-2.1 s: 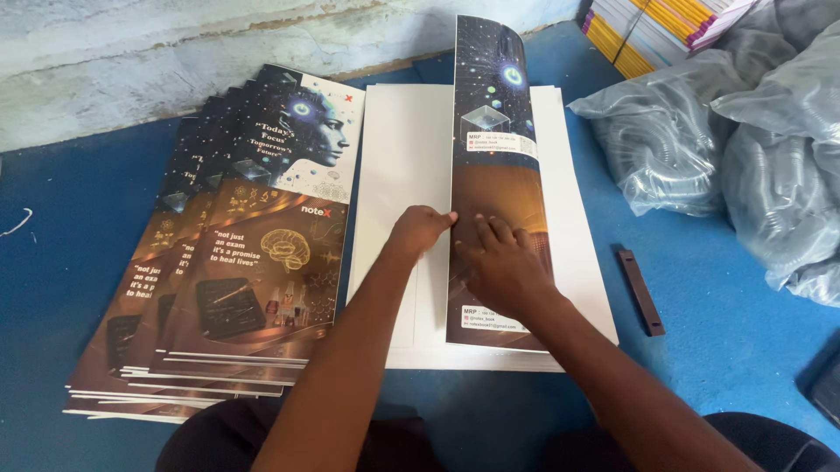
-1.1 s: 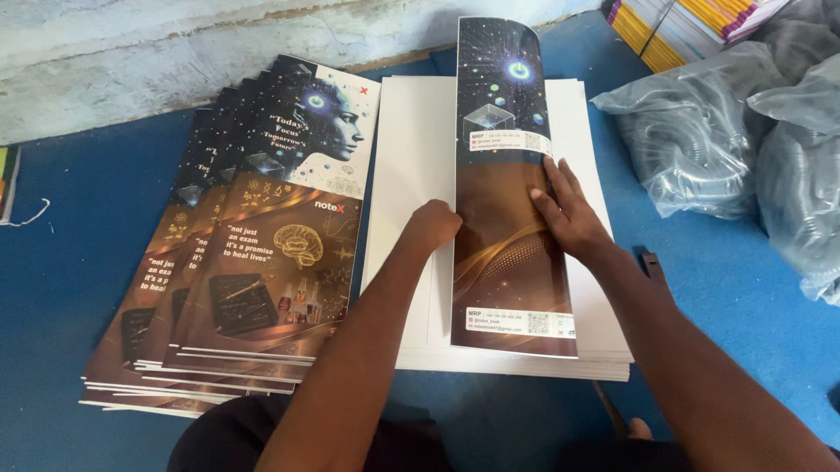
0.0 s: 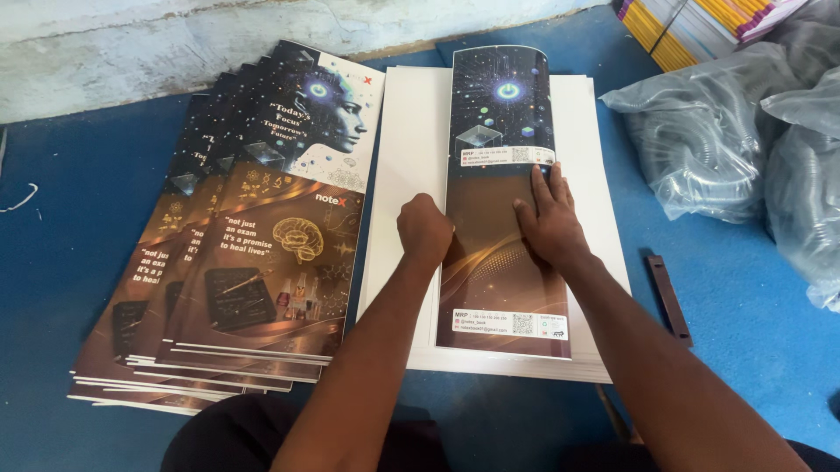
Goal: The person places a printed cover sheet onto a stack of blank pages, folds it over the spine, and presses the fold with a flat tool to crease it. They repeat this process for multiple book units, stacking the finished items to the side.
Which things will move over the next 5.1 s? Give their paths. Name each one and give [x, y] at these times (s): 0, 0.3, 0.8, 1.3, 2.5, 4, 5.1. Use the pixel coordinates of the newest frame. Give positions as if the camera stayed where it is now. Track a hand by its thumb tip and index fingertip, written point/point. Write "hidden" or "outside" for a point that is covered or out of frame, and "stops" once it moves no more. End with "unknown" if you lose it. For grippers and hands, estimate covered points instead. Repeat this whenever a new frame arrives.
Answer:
flat dark brown creasing tool: [668, 299] [668, 299] [668, 299] [668, 299] [668, 299] [656, 257] [527, 182]
left hand: [450, 222]/[434, 219] [453, 221]/[435, 218] [455, 221]/[434, 219] [450, 215]/[450, 205] [481, 250]/[485, 196] [466, 254]/[467, 204] [468, 236]/[478, 201]
right hand: [517, 204]/[538, 169] [516, 206]/[537, 170] [515, 207]/[535, 172] [513, 206]/[534, 173] [512, 210]/[529, 183] [660, 274]/[670, 241] [555, 204]/[527, 193]

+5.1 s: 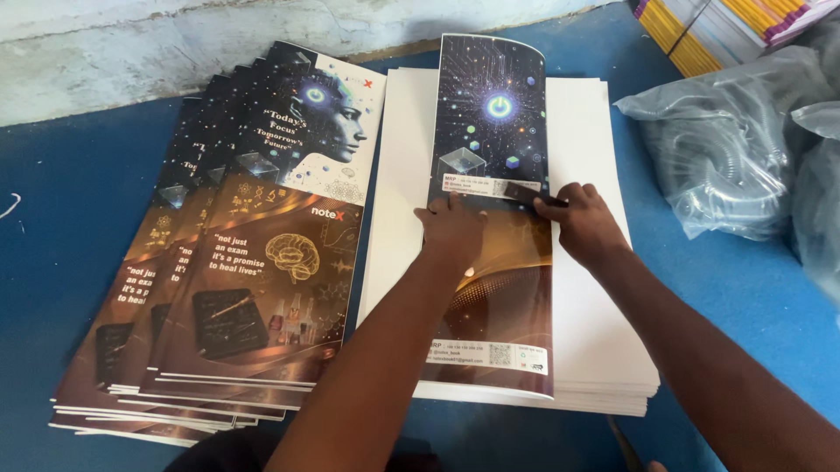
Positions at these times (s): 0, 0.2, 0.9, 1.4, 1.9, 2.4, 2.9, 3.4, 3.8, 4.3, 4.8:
printed cover sheet: [493, 216] [493, 215] [495, 211] [491, 202] [494, 204] [490, 200] stops
flat dark brown creasing tool: [535, 198] [534, 176] [537, 117] [536, 90] [536, 87] [530, 136] [526, 179] [527, 225] [527, 255] [523, 317] [530, 364]
left hand: [471, 249]/[482, 211] [473, 240]/[483, 211] [477, 238]/[484, 206] [471, 243]/[481, 202] [477, 238]/[481, 204] [471, 259]/[485, 198] [474, 254]/[476, 187] [473, 250]/[461, 183] stops
right hand: [564, 218]/[535, 205] [565, 197]/[534, 186] [551, 137]/[536, 125] [548, 107]/[536, 97] [567, 104]/[543, 87] [565, 150]/[537, 131] [557, 188]/[529, 175] [560, 239]/[533, 219] [562, 269]/[532, 248] [569, 341]/[531, 309] [575, 386]/[542, 356]

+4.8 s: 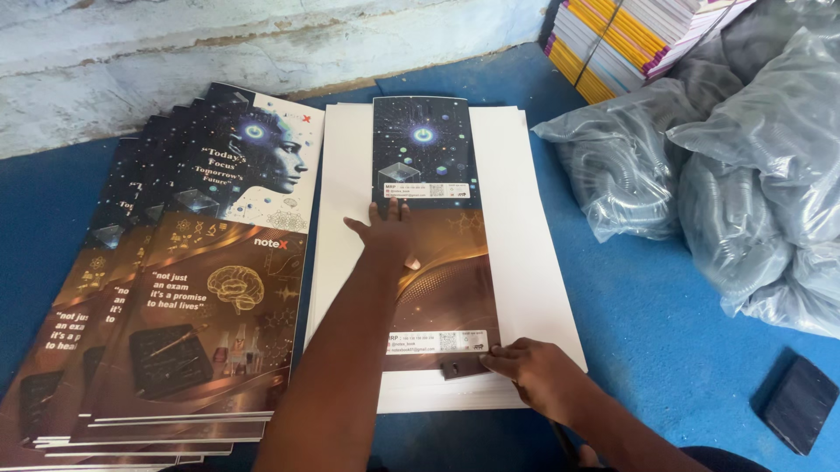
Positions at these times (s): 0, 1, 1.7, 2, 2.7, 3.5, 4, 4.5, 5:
printed cover sheet: [428, 216] [429, 230] [437, 235] [437, 233] [402, 209] [224, 222] [222, 234] stops
printed cover sheet: [514, 233] [514, 233] [514, 233] [514, 233] [514, 233] [514, 233] [430, 236] [430, 233] [440, 232]
flat dark brown creasing tool: [474, 364] [595, 284] [599, 295] stops
left hand: [415, 268]/[403, 204] [412, 288]/[401, 220] [418, 288]/[403, 250] [460, 271]/[430, 251] [434, 217]/[408, 175] [180, 200]/[165, 143] [175, 248]/[171, 215] [224, 244]/[218, 230] [318, 259]/[303, 255]
right hand: [515, 380]/[484, 356] [605, 303]/[602, 281] [492, 301]/[507, 282] [491, 292]/[483, 278] [513, 267]/[472, 261] [484, 281]/[484, 271] [509, 304]/[562, 286] [521, 295]/[567, 275] [564, 269]/[571, 265]

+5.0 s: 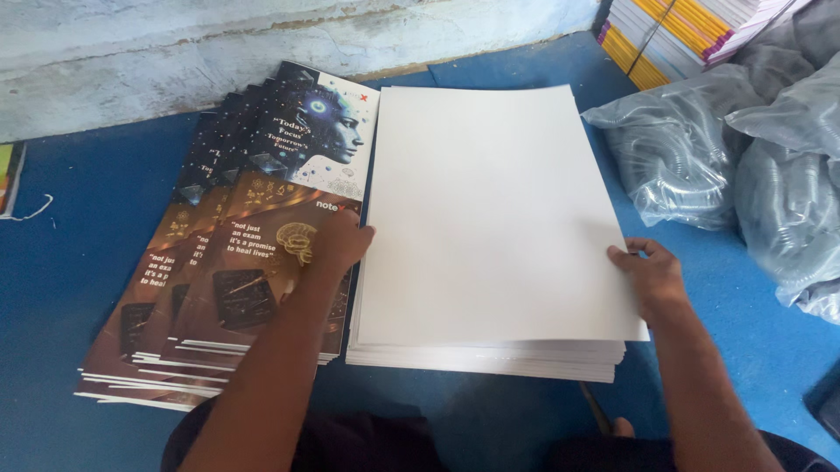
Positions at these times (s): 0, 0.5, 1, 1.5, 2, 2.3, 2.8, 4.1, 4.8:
printed cover sheet: [488, 210] [495, 213] [514, 217] [541, 219] [529, 220] [527, 211] [512, 199] [503, 206] [494, 210]
left hand: [373, 230]/[358, 226] [382, 224]/[374, 233] [404, 237]/[388, 241] [441, 239]/[424, 237] [442, 238]/[438, 239] [439, 237]/[436, 230] [446, 210]/[441, 216] [462, 207]/[442, 209] [446, 216]/[433, 211]
right hand: [611, 250]/[618, 248] [616, 248]/[622, 243] [626, 228]/[630, 220] [648, 209]/[647, 189] [595, 208]/[590, 174] [528, 230]/[525, 193] [473, 248]/[472, 216] [516, 205]/[542, 168] [498, 214]/[527, 174]

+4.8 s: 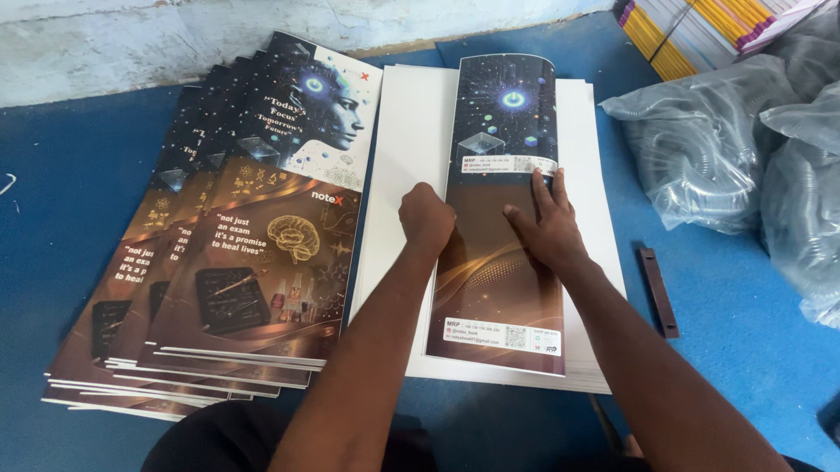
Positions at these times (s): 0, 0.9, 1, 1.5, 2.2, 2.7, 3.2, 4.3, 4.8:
flat dark brown creasing tool: [658, 292] [658, 292] [658, 292] [658, 292] [658, 292] [658, 292] [663, 290] [538, 215] [541, 196]
left hand: [449, 211]/[436, 205] [439, 208]/[434, 204] [439, 200]/[440, 200] [470, 252]/[469, 214] [488, 252]/[486, 197] [478, 252]/[483, 191] stops
right hand: [506, 212]/[539, 169] [501, 215]/[533, 175] [500, 216]/[532, 176] [501, 217]/[527, 181] [494, 231]/[522, 188] [585, 229]/[594, 211] [638, 280]/[658, 265] [558, 231]/[531, 215] [566, 229]/[533, 208]

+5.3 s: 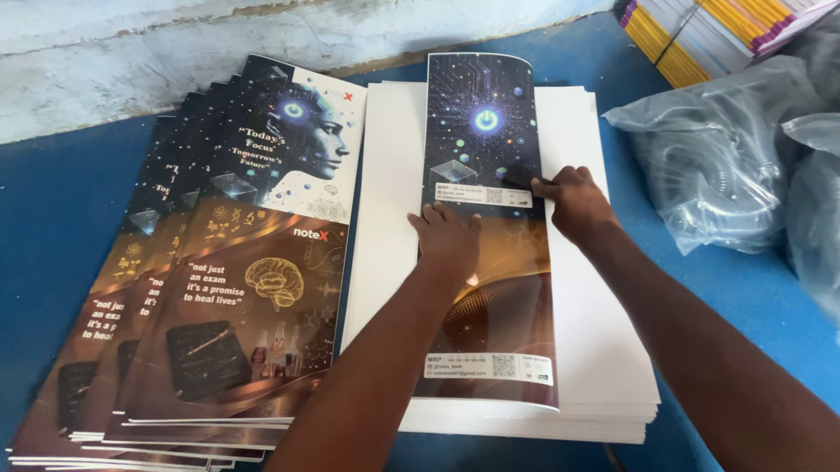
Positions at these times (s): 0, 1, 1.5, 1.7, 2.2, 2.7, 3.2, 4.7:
flat dark brown creasing tool: [533, 182] [511, 70] [503, 77] [507, 98] [515, 178] [517, 213] [510, 232] [538, 276]
left hand: [474, 275]/[474, 211] [475, 273]/[474, 210] [471, 276]/[472, 211] [473, 277]/[472, 208] [471, 279]/[471, 210] [476, 273]/[469, 207] [472, 269]/[469, 203] [456, 270]/[471, 209]
right hand: [561, 197]/[532, 185] [554, 114]/[536, 103] [563, 122]/[538, 105] [559, 142]/[533, 125] [557, 195]/[528, 175] [561, 216]/[527, 195] [567, 230]/[530, 210] [566, 257]/[531, 236]

